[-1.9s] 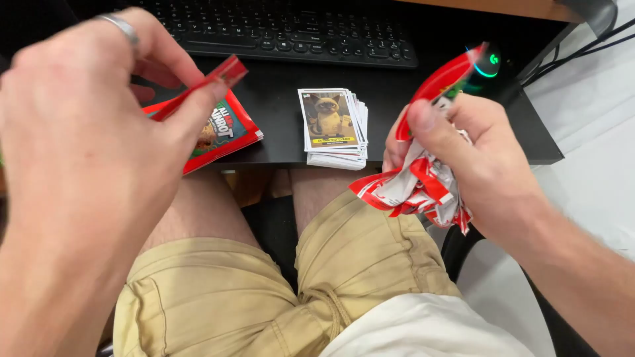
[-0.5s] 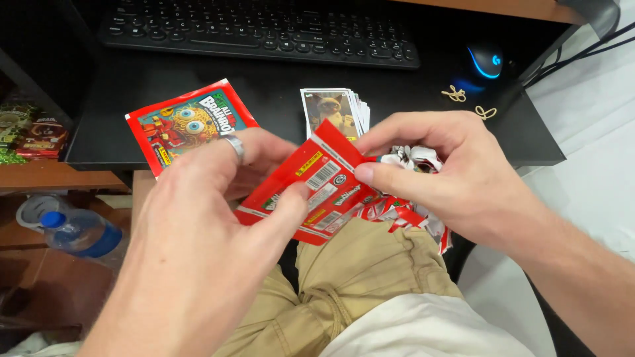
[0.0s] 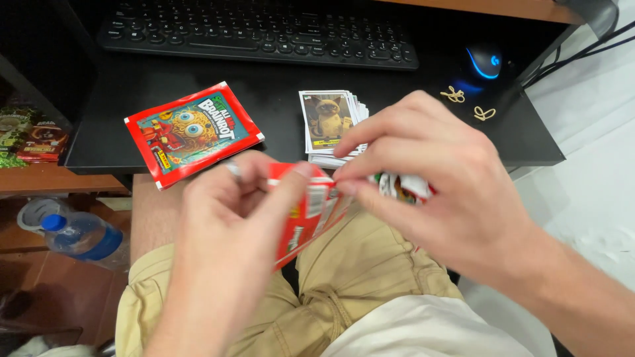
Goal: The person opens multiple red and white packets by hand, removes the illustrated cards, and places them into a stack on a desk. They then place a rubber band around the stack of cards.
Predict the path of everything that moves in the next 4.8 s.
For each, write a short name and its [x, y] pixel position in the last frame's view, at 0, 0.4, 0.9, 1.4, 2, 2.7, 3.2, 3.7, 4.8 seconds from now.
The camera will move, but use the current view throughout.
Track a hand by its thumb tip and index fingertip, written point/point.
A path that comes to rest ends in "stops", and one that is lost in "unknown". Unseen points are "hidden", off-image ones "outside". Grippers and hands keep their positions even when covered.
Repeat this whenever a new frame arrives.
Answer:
bunch of crumpled red and white wrappers: [402, 188] [415, 229] [396, 259] [435, 157] [473, 133] [430, 168] [385, 221] [440, 173] [494, 131]
red Brainrot card packet: [311, 213] [295, 233] [338, 229] [361, 138] [448, 99] hidden hidden hidden hidden
red Brainrot card packet: [193, 133] [193, 133] [193, 133] [193, 133] [193, 133] [193, 133] [216, 124] [218, 126] [261, 130]
cards with yellow-green creature picture: hidden hidden hidden [304, 181] [327, 121] [339, 116] [327, 115] stops
left hand: [308, 168]/[301, 189] [265, 121]/[268, 144] [324, 179]/[297, 256] [286, 179]/[330, 230] [319, 108]/[281, 158] [329, 111]/[289, 131] [237, 153]/[218, 123] [218, 139]/[222, 146] [273, 115]/[238, 128]
right hand: [339, 178]/[345, 185] [347, 167]/[307, 162] [331, 221]/[325, 234] [380, 135]/[411, 143] [460, 120]/[469, 120] [403, 150]/[426, 156] [353, 186]/[347, 201] [400, 136]/[426, 152] [471, 88]/[499, 111]

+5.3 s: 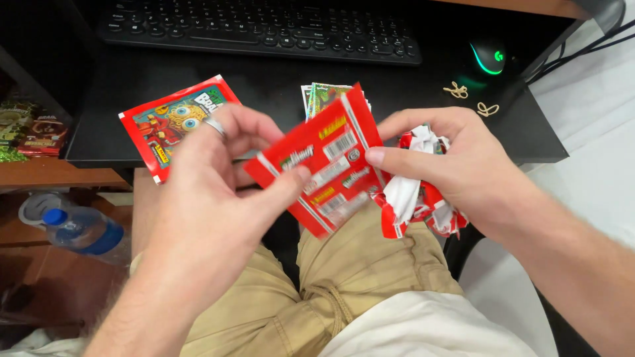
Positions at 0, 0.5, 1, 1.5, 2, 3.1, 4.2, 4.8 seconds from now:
bunch of crumpled red and white wrappers: [419, 188] [378, 216] [403, 210] [449, 249] [410, 241] [451, 137] [448, 148] [444, 165]
red Brainrot card packet: [319, 164] [320, 230] [308, 230] [341, 254] [357, 221] [440, 63] [430, 104] hidden
red Brainrot card packet: [181, 124] [181, 124] [181, 124] [181, 124] [181, 124] [181, 124] [224, 111] [221, 108]
cards with orange creature holding a sign: hidden hidden hidden [372, 222] hidden [333, 98] [338, 112] [338, 112]
left hand: [302, 159]/[280, 145] [324, 201]/[321, 220] [291, 148]/[287, 158] [316, 143]/[314, 160] [347, 168]/[310, 224] [328, 91]/[287, 137] [228, 131]/[237, 139] [238, 105]/[217, 110]
right hand: [370, 149]/[371, 148] [332, 205]/[334, 213] [362, 160]/[348, 159] [358, 222]/[326, 230] [347, 207]/[339, 215] [427, 115]/[451, 120] [435, 124]/[413, 96] [393, 132]/[421, 146]

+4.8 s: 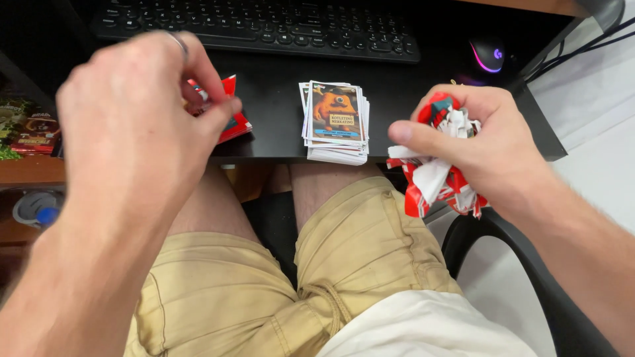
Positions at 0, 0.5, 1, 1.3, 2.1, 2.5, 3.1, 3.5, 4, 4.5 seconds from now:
bunch of crumpled red and white wrappers: [442, 164] [379, 219] [380, 211] [378, 205] [375, 267] [392, 210] [452, 136] [434, 146] [437, 147] [433, 170]
red Brainrot card packet: [213, 104] [258, 150] [306, 216] [315, 226] [319, 234] [305, 138] [429, 75] [405, 112] hidden hidden
red Brainrot card packet: [230, 124] [230, 124] [230, 124] [230, 124] [230, 124] [230, 124] [230, 124] [230, 124] [199, 109] [206, 100]
cards with yellow triangular creature picture: hidden hidden hidden hidden hidden [272, 165] [312, 125] [332, 116] stops
left hand: [233, 103]/[211, 107] [243, 141]/[208, 145] [318, 186]/[315, 193] [320, 185]/[308, 216] [322, 156]/[299, 194] [267, 159]/[244, 251] [308, 119]/[260, 155] [328, 112]/[286, 146] [226, 130]/[234, 136] [235, 119]/[202, 127]
right hand: [390, 130]/[418, 144] [328, 184]/[310, 127] [333, 194]/[330, 199] [329, 196]/[333, 198] [312, 224]/[323, 251] [343, 169]/[358, 183] [446, 121]/[464, 117] [422, 129]/[416, 92] [425, 127]/[450, 101] [390, 137]/[428, 151]

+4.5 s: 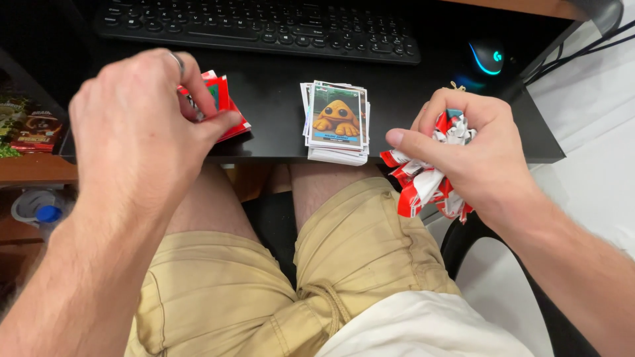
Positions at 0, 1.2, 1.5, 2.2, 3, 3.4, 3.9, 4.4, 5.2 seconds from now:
bunch of crumpled red and white wrappers: [432, 171] [383, 205] [377, 203] [434, 260] [414, 252] [420, 272] [380, 278] [391, 281] [365, 277]
red Brainrot card packet: [206, 99] [324, 196] [308, 212] [322, 257] [308, 246] [309, 260] [301, 252] [278, 218] [280, 210]
cards with blue and orange creature picture: hidden hidden hidden [350, 230] [328, 221] [330, 237] [319, 240] [307, 221] [309, 217]
left hand: [235, 119]/[203, 126] [343, 186]/[325, 200] [297, 157]/[290, 178] [314, 144]/[295, 161] [282, 139]/[286, 193] [272, 138]/[276, 205] [315, 185]/[282, 183] [270, 143]/[298, 179] [260, 145]/[259, 178]
right hand: [389, 137]/[427, 151] [337, 188]/[341, 191] [326, 197]/[342, 198] [355, 210]/[353, 230] [349, 214]/[314, 211] [351, 235]/[347, 263] [328, 245]/[329, 250] [342, 240]/[311, 242] [312, 258]/[296, 235]

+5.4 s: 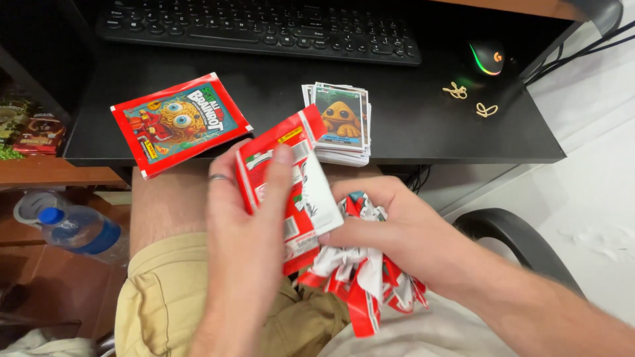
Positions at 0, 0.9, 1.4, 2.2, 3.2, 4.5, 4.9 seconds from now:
bunch of crumpled red and white wrappers: [362, 268] [431, 178] [413, 184] [441, 197] [423, 203] [405, 247] [403, 239]
red Brainrot card packet: [286, 188] [295, 120] [333, 160] [352, 188] [370, 155] [340, 275] [333, 234]
cards with blue and orange creature picture: [317, 198] [260, 147] [317, 179] [337, 188] [367, 170] [339, 116] [336, 119]
left hand: [280, 153]/[259, 148] [244, 135]/[240, 229] [324, 198]/[273, 261] [299, 195]/[288, 209] [351, 176]/[326, 199] [334, 95]/[313, 84] [247, 144]/[239, 129]
right hand: [317, 239]/[303, 224] [407, 128]/[401, 132] [347, 181]/[391, 170] [392, 161]/[395, 170] [373, 155]/[397, 171] [361, 216]/[356, 215] [352, 259]/[368, 236]

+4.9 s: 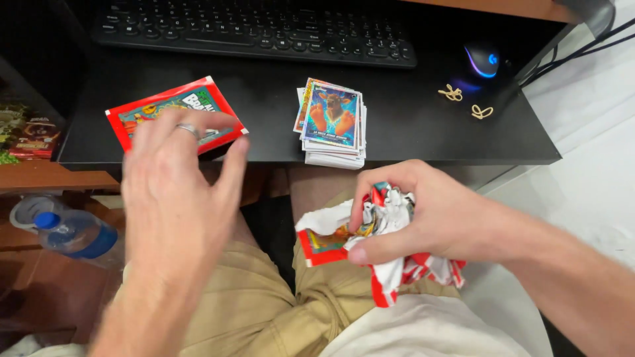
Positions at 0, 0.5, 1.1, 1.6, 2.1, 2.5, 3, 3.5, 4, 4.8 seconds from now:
bunch of crumpled red and white wrappers: [397, 238] [373, 240] [380, 226] [384, 234] [401, 226] [409, 176] [385, 199] [384, 230] [452, 286] [479, 140]
red Brainrot card packet: [327, 233] [310, 248] [327, 215] hidden hidden hidden hidden hidden hidden hidden
red Brainrot card packet: [177, 117] [189, 128] [189, 136] [179, 129] [176, 103] [266, 174] [304, 220] [258, 237] [342, 262] [298, 191]
cards with orange face picture: hidden hidden hidden hidden hidden hidden hidden [286, 209] [378, 223] [289, 185]
left hand: [240, 144]/[232, 129] [184, 155]/[187, 144] [173, 132]/[163, 133] [178, 157]/[190, 146] [164, 101]/[154, 107] [264, 149]/[262, 144] [328, 190]/[330, 207] [247, 169]/[229, 202] [316, 149]/[313, 161] [273, 157]/[267, 241]
right hand: [346, 258]/[362, 236] [337, 229]/[325, 176] [324, 217]/[367, 205] [319, 210]/[357, 219] [337, 216]/[322, 180] [342, 166]/[332, 100] [331, 199]/[337, 206] [327, 232]/[339, 231] [371, 226]/[347, 226] [464, 69]/[420, 52]

